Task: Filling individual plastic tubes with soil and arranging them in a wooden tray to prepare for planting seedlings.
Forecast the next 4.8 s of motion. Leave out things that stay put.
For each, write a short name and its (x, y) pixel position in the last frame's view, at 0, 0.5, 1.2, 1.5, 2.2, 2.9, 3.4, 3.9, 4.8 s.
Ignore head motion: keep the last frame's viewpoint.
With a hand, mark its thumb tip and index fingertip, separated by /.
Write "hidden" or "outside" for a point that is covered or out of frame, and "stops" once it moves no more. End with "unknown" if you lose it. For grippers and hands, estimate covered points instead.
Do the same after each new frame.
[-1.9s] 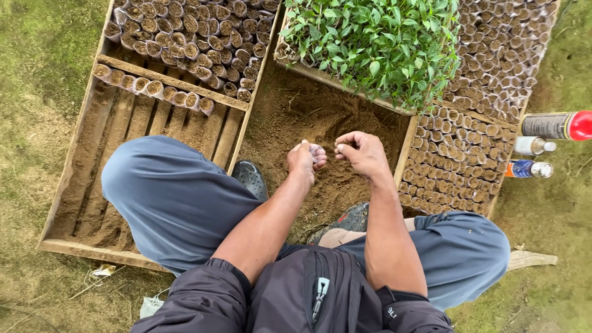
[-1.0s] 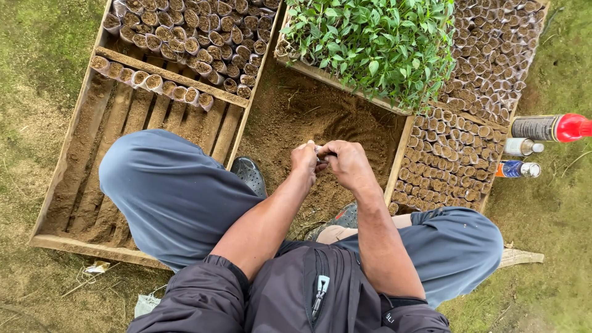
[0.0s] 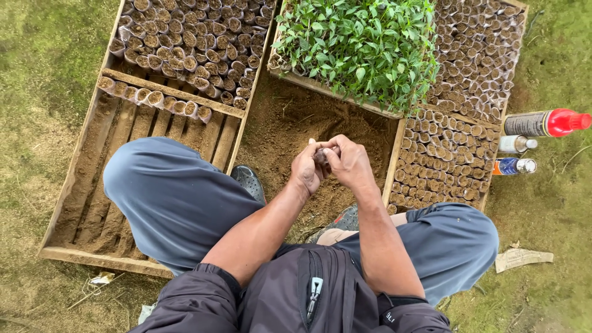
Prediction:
small clear plastic soil tube: (323, 156) (314, 157) (315, 151) (313, 155) (314, 162) (319, 169) (322, 168) (355, 140) (397, 68)
left hand: (317, 141)/(325, 146) (303, 136)/(319, 145) (302, 136)/(316, 142) (297, 135)/(318, 146) (304, 142)/(315, 155) (306, 144)/(319, 157) (310, 147)/(321, 162) (342, 117)/(352, 138) (384, 48)/(389, 61)
right hand: (326, 153)/(326, 150) (321, 164)/(322, 161) (313, 160)/(316, 155) (315, 163)/(321, 156) (314, 170)/(310, 155) (329, 166)/(318, 161) (332, 163)/(332, 164) (365, 140)/(371, 142) (414, 66)/(425, 70)

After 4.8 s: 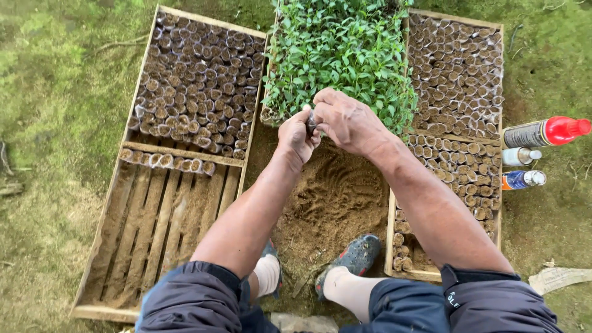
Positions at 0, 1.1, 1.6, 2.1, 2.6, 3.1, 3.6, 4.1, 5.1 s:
small clear plastic soil tube: (312, 124) (257, 149) (265, 158) (286, 152) (288, 151) (294, 154) (295, 154) (297, 154) (289, 154)
left hand: (305, 108)/(311, 117) (246, 134)/(260, 139) (252, 143)/(268, 149) (269, 142)/(290, 148) (275, 141)/(294, 147) (282, 143)/(299, 151) (283, 143)/(300, 152) (286, 141)/(302, 151) (278, 140)/(293, 149)
right hand: (316, 123)/(326, 125) (284, 198)/(273, 185) (304, 163)/(300, 146) (287, 157)/(288, 145) (288, 156)/(284, 145) (298, 158)/(296, 155) (300, 157)/(298, 150) (299, 159)/(295, 152) (289, 160)/(290, 153)

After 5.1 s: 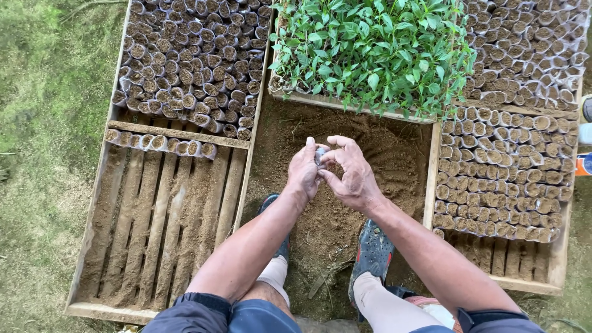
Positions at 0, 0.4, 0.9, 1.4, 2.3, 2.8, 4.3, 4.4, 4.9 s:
left hand: (307, 136)/(325, 147) (312, 137)/(326, 150) (314, 139)/(328, 154) (313, 144)/(329, 155) (297, 145)/(318, 155) (302, 148)/(317, 157) (313, 145)/(326, 154) stops
right hand: (320, 170)/(322, 162) (320, 171)/(319, 162) (324, 171)/(327, 165) (324, 170)/(322, 168) (349, 175)/(338, 166) (345, 174)/(343, 171) (327, 163)/(329, 164) (325, 164)/(326, 161) (321, 163)/(321, 157)

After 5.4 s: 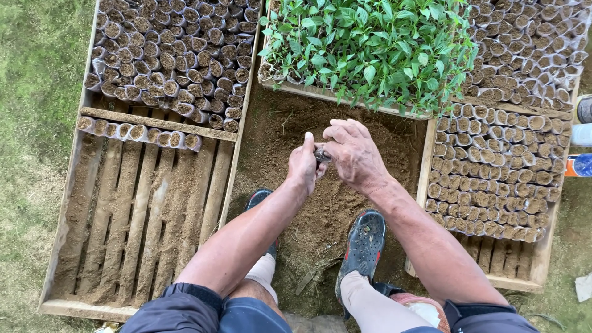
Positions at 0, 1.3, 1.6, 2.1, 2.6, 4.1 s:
left hand: (305, 134)/(324, 148) (295, 132)/(319, 142) (299, 135)/(322, 144) (314, 142)/(323, 148) (317, 143)/(325, 147) (315, 135)/(325, 140)
right hand: (324, 150)/(326, 149) (346, 170)/(353, 155) (343, 172)/(342, 164) (348, 152)/(340, 149) (338, 148)/(322, 151) (325, 157)/(326, 144)

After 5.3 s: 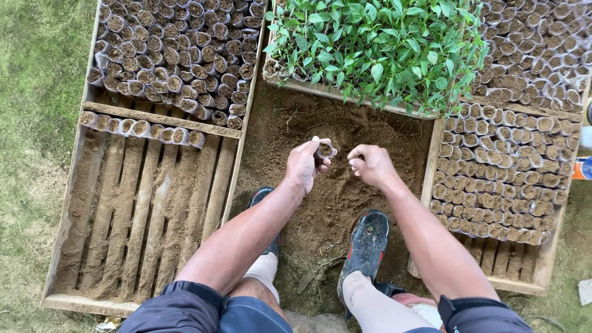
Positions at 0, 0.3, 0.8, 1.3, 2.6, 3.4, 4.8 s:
small clear plastic soil tube: (324, 151) (330, 153) (335, 152) (329, 151) (329, 154) (327, 148) (309, 151)
left hand: (315, 136)/(325, 139) (322, 139)/(332, 143) (325, 139)/(335, 144) (322, 135)/(328, 143) (316, 132)/(331, 141) (301, 126)/(333, 136) (283, 131)/(310, 139)
right hand: (353, 163)/(349, 161) (354, 153)/(346, 149) (348, 144)/(332, 147) (349, 152)/(331, 153) (340, 148)/(334, 150) (324, 162)/(323, 144) (358, 169)/(357, 163)

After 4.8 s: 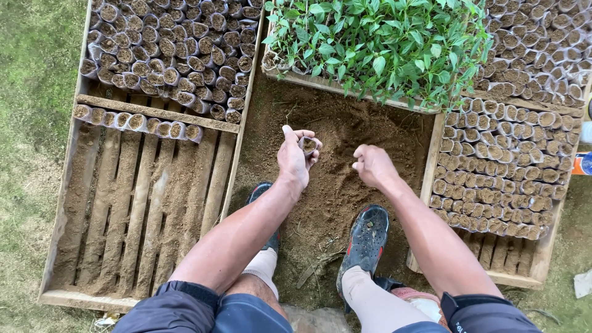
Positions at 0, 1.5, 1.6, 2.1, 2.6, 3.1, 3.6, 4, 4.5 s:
small clear plastic soil tube: (308, 146) (330, 157) (329, 156) (324, 153) (311, 148) (313, 152) (315, 151) (316, 151) (330, 153)
left hand: (281, 125)/(309, 134) (310, 128)/(332, 153) (308, 127)/(332, 152) (300, 125)/(334, 145) (287, 125)/(318, 139) (284, 128)/(318, 141) (287, 127)/(320, 141) (290, 126)/(322, 140) (308, 128)/(334, 148)
right hand: (357, 164)/(356, 158) (334, 152)/(324, 160) (335, 151)/(324, 160) (343, 149)/(327, 156) (355, 168)/(354, 160) (335, 178)/(335, 172) (347, 160)/(345, 164) (354, 156)/(352, 154) (342, 143)/(338, 148)

